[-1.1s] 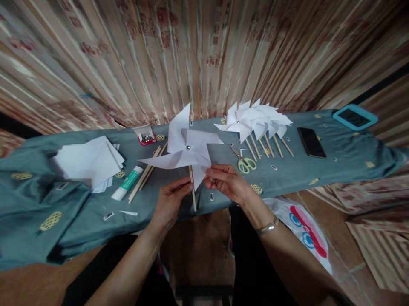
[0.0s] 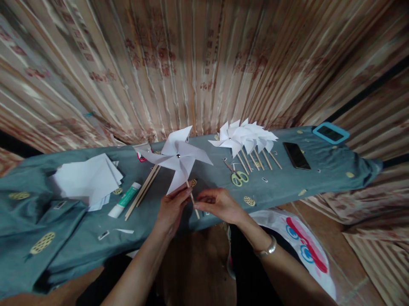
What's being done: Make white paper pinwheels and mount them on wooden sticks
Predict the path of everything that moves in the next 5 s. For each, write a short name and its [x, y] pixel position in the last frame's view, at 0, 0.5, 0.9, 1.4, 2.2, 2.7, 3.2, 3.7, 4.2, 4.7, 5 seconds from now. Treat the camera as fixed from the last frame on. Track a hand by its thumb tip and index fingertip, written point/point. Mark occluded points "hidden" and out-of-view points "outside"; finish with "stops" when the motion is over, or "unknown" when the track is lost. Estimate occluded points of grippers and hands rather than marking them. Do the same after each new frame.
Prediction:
white paper pinwheel on a wooden stick: [178, 158] [206, 141] [221, 138] stops
square white paper sheet: [87, 178] [87, 178] [87, 178] [87, 178] [87, 178] [87, 178] [87, 178] [89, 183] [89, 182] [168, 167] [188, 192]
left hand: [194, 189]/[190, 184] [201, 188]/[196, 182] [201, 196]/[198, 189] [197, 203]/[196, 193] [198, 207]/[197, 198] [205, 220]/[206, 218] [204, 236]/[208, 233] [200, 243]/[206, 238] [200, 237]/[206, 224] [189, 224]/[197, 216] [185, 223]/[186, 204]
right hand: [192, 206]/[195, 205] [213, 185]/[214, 187] [229, 169]/[228, 171] [231, 165]/[232, 166] [232, 165]/[236, 167] [97, 226]/[94, 235] [69, 229]/[83, 228] [108, 196]/[116, 195] [107, 195]/[118, 192] [184, 171]/[183, 169] [201, 218]/[198, 218]

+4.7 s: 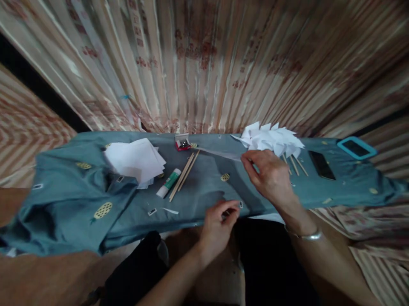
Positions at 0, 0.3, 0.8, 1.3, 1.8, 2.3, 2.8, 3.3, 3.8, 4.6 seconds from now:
square white paper sheet: [224, 156] [233, 182] [227, 183] [216, 184] [216, 183] [215, 184] [216, 185] [221, 183] [220, 183] [219, 186]
left hand: [237, 211]/[243, 204] [229, 209]/[231, 192] [220, 193]/[218, 179] [229, 215]/[228, 196] [229, 216]/[226, 196] [229, 215]/[227, 195] [227, 215]/[226, 195] [226, 215]/[226, 195] [212, 223]/[215, 200] [205, 231]/[212, 206]
right hand: [244, 160]/[237, 159] [246, 207]/[240, 206] [236, 181]/[232, 179] [223, 176]/[222, 176] [222, 175]/[221, 175] [221, 175]/[222, 174] [223, 180]/[223, 169] [240, 184]/[243, 170] [247, 184]/[244, 171] [251, 185]/[245, 172]

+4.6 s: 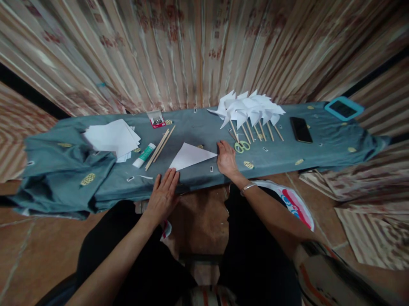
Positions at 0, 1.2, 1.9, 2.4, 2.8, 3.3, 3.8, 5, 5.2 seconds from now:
square white paper sheet: [190, 156] [202, 159] [203, 158] [203, 159] [204, 160] [205, 160] [205, 160] [202, 149] [201, 150]
left hand: [176, 193]/[180, 172] [205, 185]/[209, 169] [185, 171]/[179, 157] [203, 178]/[206, 166] [206, 173]/[207, 169] [204, 174]/[207, 163] [204, 174]/[205, 164] [192, 145]/[197, 139] [188, 145]/[194, 143]
right hand: [222, 154]/[218, 143] [213, 162]/[214, 152] [215, 165]/[213, 153] [217, 161]/[213, 154] [219, 160]/[215, 155] [216, 159]/[212, 154] [216, 158]/[212, 152] [225, 159]/[213, 150] [223, 162]/[214, 158]

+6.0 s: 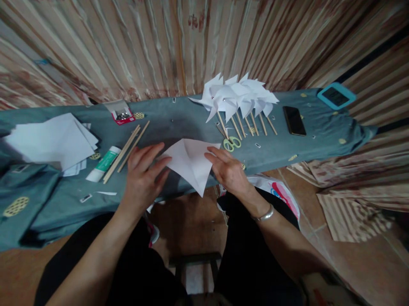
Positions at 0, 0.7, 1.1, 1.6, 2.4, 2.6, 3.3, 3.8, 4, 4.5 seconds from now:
left hand: [168, 169]/[174, 163] [171, 182]/[175, 180] [175, 175]/[177, 156] [193, 184]/[194, 163] [196, 183]/[195, 162] [198, 183]/[194, 162] [198, 183]/[194, 163] [196, 184]/[193, 163] [181, 187]/[178, 166] [161, 197]/[155, 172]
right hand: [213, 162]/[203, 156] [205, 172]/[202, 173] [202, 161]/[202, 162] [204, 163]/[202, 160] [206, 162]/[203, 160] [206, 163]/[203, 159] [195, 165]/[202, 148] [198, 167]/[203, 148] [210, 165]/[214, 147] [223, 161]/[220, 147]

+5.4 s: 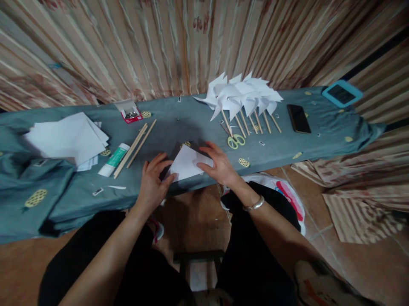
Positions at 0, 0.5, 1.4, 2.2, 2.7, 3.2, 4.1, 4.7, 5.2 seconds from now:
square white paper sheet: [188, 163] [186, 159] [181, 134] [158, 108] [157, 120] [161, 130] [164, 126] stops
scissors with light green handles: [233, 138] [233, 138] [229, 137] [218, 144] [204, 151] [196, 161] stops
left hand: [174, 172]/[173, 163] [169, 160]/[169, 151] [171, 148]/[167, 146] [148, 126]/[144, 123] [135, 128]/[130, 127] [137, 134]/[132, 130] [144, 133]/[140, 133] [145, 134]/[141, 133] [146, 134]/[143, 133]
right hand: [198, 164]/[199, 149] [204, 157]/[200, 155] [233, 142]/[233, 138] [219, 150]/[217, 144] [205, 153]/[201, 152] [193, 164]/[189, 160] [193, 171]/[188, 164] stops

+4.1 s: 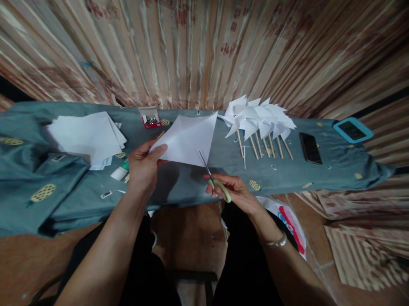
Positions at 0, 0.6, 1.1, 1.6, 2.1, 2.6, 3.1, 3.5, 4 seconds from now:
square white paper sheet: [188, 139] [188, 138] [190, 139] [190, 142] [190, 142] [197, 147] [196, 146] [199, 150] [198, 149]
left hand: [168, 144]/[163, 143] [168, 145]/[164, 142] [170, 145]/[165, 143] [168, 146]/[163, 143] [168, 146]/[162, 142] [176, 150]/[171, 145] [176, 150]/[171, 146] [179, 153]/[175, 149] [181, 154]/[176, 150]

